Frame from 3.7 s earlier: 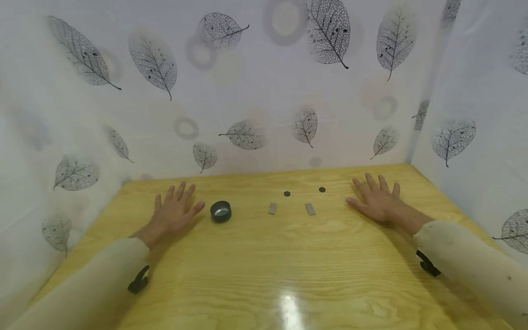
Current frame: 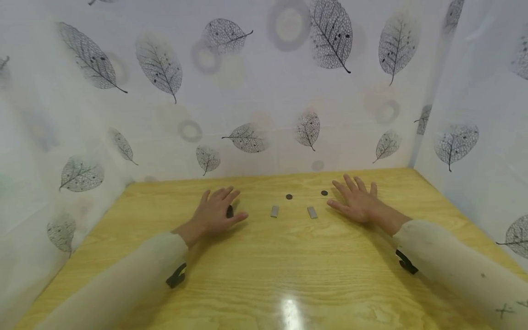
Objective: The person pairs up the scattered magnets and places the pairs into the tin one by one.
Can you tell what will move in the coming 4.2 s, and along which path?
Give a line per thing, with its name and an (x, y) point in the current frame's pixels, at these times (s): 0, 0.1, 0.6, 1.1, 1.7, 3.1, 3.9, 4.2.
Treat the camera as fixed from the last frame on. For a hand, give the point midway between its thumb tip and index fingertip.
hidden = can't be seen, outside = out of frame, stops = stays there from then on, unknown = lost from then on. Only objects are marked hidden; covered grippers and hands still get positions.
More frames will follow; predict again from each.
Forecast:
rectangular silver magnet: (312, 212) (312, 212) (312, 212) (312, 212) (312, 212) (309, 210) (302, 210) (300, 210)
left hand: (242, 202) (243, 202) (248, 201) (255, 203) (260, 205) (275, 211) stops
right hand: (331, 190) (331, 190) (325, 193) (317, 199) (315, 207) (308, 211) (302, 211) (300, 210)

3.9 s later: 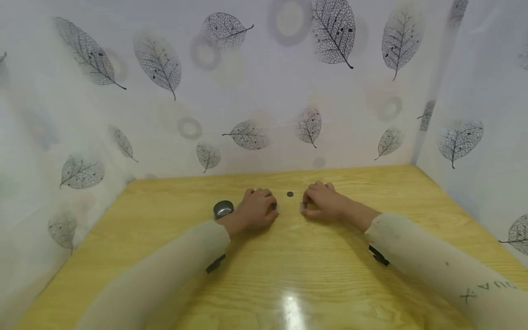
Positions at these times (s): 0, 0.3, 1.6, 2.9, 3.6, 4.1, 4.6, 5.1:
rectangular silver magnet: (303, 207) (301, 207) (297, 207) (288, 208) stops
left hand: (277, 210) (277, 209) (281, 210) (283, 210) (284, 209) (275, 207) (257, 202) (239, 203)
right hand: (303, 209) (301, 208) (297, 207) (289, 208) (288, 209) stops

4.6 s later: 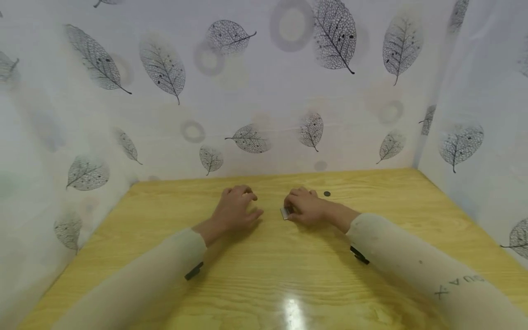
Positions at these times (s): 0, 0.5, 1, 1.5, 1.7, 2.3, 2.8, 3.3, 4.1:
small round dark metal tin: (226, 213) (226, 213) (227, 214) (226, 214) (227, 214) (228, 213) (228, 212) (232, 213) (249, 212)
left hand: (259, 205) (241, 206) (233, 211) (232, 212) (232, 213) (227, 213) (230, 213) (233, 213) (250, 214)

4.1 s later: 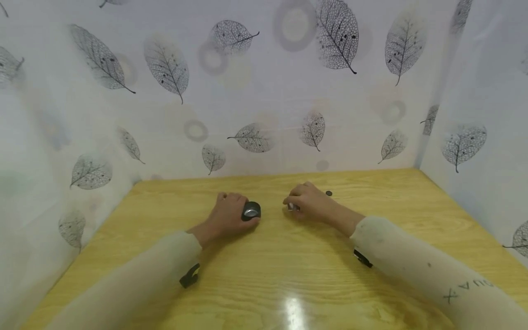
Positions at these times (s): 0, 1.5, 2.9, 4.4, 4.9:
small round dark metal tin: (251, 211) (262, 211) stops
rectangular silver magnet: (290, 205) (286, 204) (273, 210) (271, 211) hidden
rectangular silver magnet: (295, 207) (293, 202) (277, 210) (275, 210) hidden
left hand: (252, 213) (261, 213) (266, 213) stops
right hand: (287, 208) (288, 206) (272, 214) stops

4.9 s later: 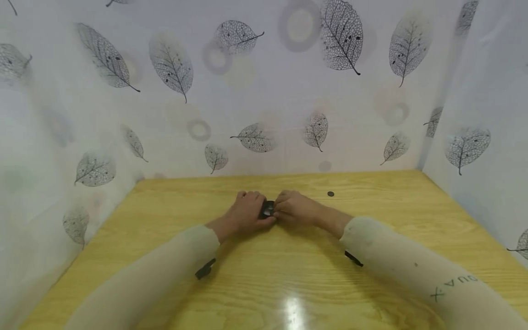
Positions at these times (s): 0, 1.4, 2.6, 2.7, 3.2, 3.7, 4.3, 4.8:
round black magnet: hidden (296, 197) (298, 197) (298, 199) (297, 203) (294, 205) stops
round black magnet: (331, 193) hidden (330, 194) (330, 194) (325, 196) (316, 198) (297, 203) (293, 204)
left hand: (269, 212) (283, 204) (294, 198) (295, 199) (293, 202) (291, 205) (288, 206) (283, 203)
right hand: (273, 215) (317, 195) (329, 195) (329, 196) (324, 198) (316, 201) (296, 205) (291, 205)

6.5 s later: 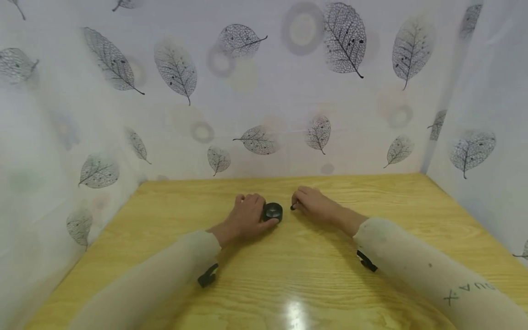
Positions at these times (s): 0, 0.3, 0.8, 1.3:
round black magnet: (292, 208) (285, 200) (275, 205) hidden
round black magnet: (293, 207) (286, 200) (276, 204) hidden
right hand: (293, 206) (287, 200) (276, 205) (275, 210)

